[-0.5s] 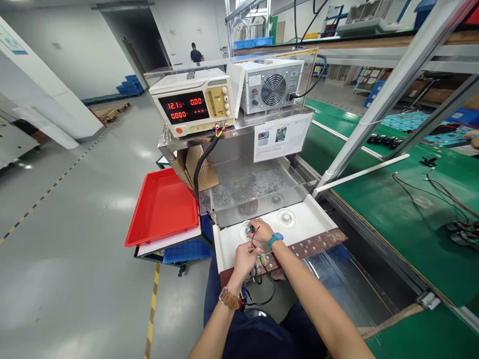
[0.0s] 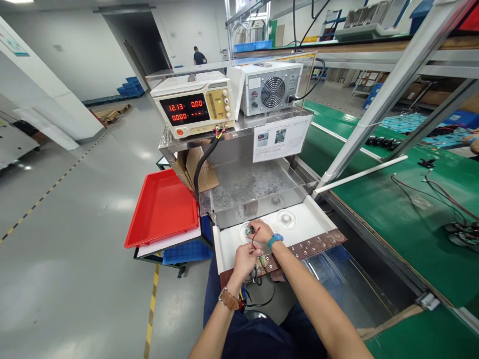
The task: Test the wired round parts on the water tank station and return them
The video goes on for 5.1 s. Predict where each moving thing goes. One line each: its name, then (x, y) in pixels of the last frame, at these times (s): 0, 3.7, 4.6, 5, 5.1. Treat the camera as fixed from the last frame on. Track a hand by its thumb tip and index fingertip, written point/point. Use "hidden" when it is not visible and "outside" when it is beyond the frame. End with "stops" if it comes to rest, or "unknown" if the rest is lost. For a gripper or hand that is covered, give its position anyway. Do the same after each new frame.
round green circuit part with red and black wires: hidden outside (245, 229) (246, 232) (246, 233)
left hand: (262, 249)/(261, 249) (329, 272)/(321, 270) (237, 293)/(238, 298) (246, 285)/(248, 291) (248, 281)/(249, 288)
right hand: (249, 236)/(248, 228) outside (246, 231)/(246, 226) (244, 233)/(250, 228) (243, 234)/(250, 227)

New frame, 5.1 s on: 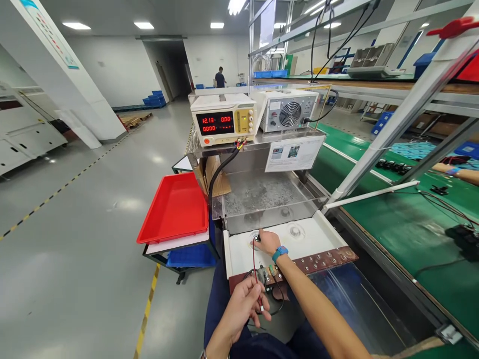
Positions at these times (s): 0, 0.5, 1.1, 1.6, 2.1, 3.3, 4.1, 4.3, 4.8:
left hand: (263, 279)/(262, 289) (271, 269)/(267, 273) (269, 253)/(269, 253) (274, 251)/(270, 250) (271, 254)/(267, 257) stops

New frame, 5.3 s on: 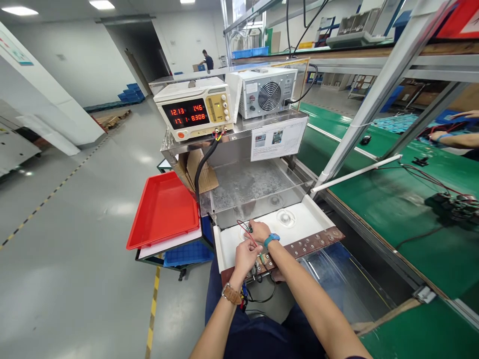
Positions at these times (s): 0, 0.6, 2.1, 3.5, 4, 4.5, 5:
round green circuit part with red and black wires: (250, 228) (250, 228) (249, 228) (461, 224) hidden hidden hidden
round green circuit part with red and black wires: hidden hidden hidden hidden (468, 277) outside (268, 229)
right hand: (246, 233)/(249, 226) (246, 234)/(249, 226) (246, 234)/(249, 226) (443, 220)/(456, 224) (453, 279)/(452, 274) outside (264, 235)/(266, 229)

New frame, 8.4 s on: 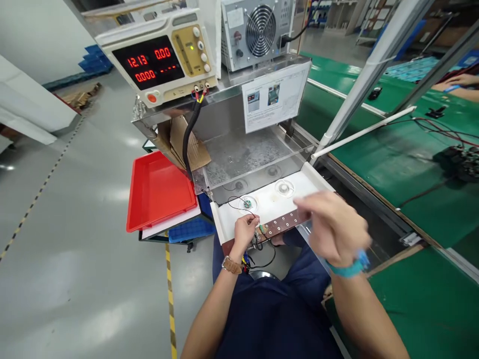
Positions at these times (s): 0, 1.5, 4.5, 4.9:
round green circuit part with red and black wires: hidden hidden outside (275, 209)
right hand: (301, 221)/(286, 208) (274, 213)/(273, 216) outside (272, 218)/(266, 211)

